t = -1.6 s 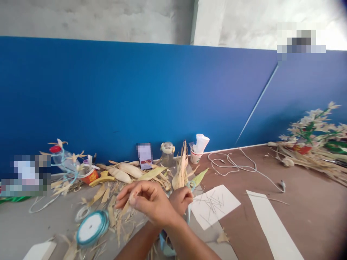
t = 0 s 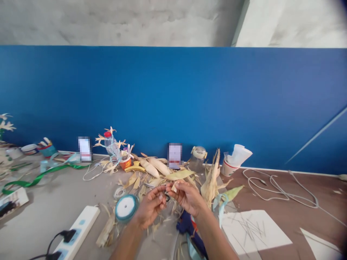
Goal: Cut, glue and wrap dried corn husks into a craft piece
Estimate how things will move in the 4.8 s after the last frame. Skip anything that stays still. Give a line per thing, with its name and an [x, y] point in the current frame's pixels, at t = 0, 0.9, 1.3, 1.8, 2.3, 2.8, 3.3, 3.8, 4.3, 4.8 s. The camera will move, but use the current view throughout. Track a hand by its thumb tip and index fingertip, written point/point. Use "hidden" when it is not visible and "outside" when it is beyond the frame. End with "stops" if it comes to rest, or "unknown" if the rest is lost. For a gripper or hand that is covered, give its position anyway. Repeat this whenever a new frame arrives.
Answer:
small dried corn husk strip: [175, 187] [165, 211] [167, 204] [164, 207] [163, 201] [169, 193] [168, 193] [168, 191] [170, 195] [171, 195]
thin craft wire: [164, 192] [158, 192] [158, 192] [157, 191] [161, 195] [164, 198] [165, 198] [163, 193] stops
left hand: [165, 196]/[167, 188] [157, 191]/[156, 191] stops
right hand: [174, 185]/[176, 186] [168, 211]/[165, 211] [167, 204]/[167, 205] [165, 207]/[165, 209] [166, 200]/[166, 203] [170, 190]/[170, 194] [169, 192]/[169, 195] [168, 189]/[168, 195] [171, 194]/[165, 197] [173, 194]/[168, 194]

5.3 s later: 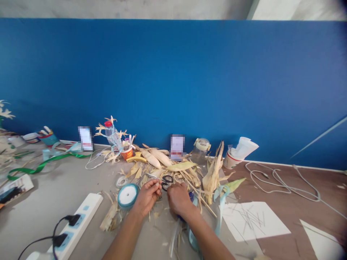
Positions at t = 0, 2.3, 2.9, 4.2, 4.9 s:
right hand: [171, 195]/[169, 196] [166, 185]/[162, 185] [169, 180]/[169, 184] [168, 181]/[169, 179] [168, 182]/[167, 173]

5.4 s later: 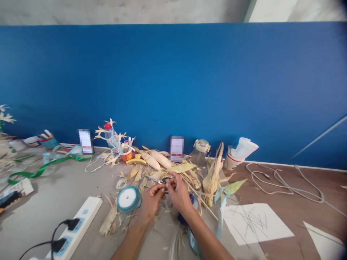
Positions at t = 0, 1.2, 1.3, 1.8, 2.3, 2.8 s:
right hand: [168, 185]/[168, 174] [169, 185]/[165, 184] [169, 185]/[164, 185] [166, 185]/[164, 188] [166, 184]/[166, 189] [167, 184]/[167, 189]

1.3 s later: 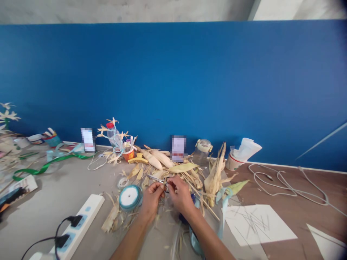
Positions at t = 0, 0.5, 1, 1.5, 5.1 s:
blue hot glue gun: [185, 217] [185, 217] [185, 217] [185, 217] [208, 198]
light blue ribbon strip: [196, 243] [196, 243] [196, 243] [196, 243] [180, 204]
right hand: [170, 185]/[166, 184] [168, 184]/[165, 187] [168, 183]/[168, 188] [169, 183]/[169, 188] [201, 201]/[196, 192]

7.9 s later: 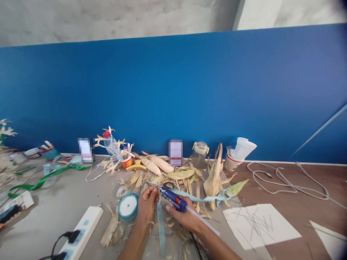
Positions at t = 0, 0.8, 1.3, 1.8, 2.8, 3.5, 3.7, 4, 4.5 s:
blue hot glue gun: hidden [176, 200] [177, 199] [178, 196] [186, 209] [188, 216] [188, 216] [182, 201] [178, 193]

